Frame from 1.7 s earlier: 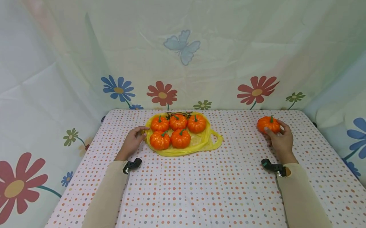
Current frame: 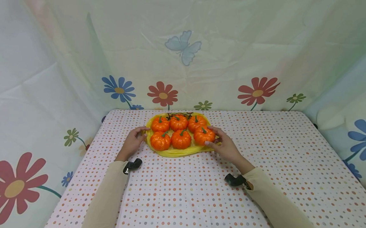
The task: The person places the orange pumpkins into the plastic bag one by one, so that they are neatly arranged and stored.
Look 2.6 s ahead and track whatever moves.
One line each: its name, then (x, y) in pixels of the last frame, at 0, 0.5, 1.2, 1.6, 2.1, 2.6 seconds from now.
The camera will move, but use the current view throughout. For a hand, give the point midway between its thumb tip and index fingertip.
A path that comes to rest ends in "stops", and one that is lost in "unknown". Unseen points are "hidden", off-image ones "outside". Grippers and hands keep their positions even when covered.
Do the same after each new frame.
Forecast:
right hand: (214, 135) (212, 137) (212, 138) (211, 139) (214, 137) (235, 127)

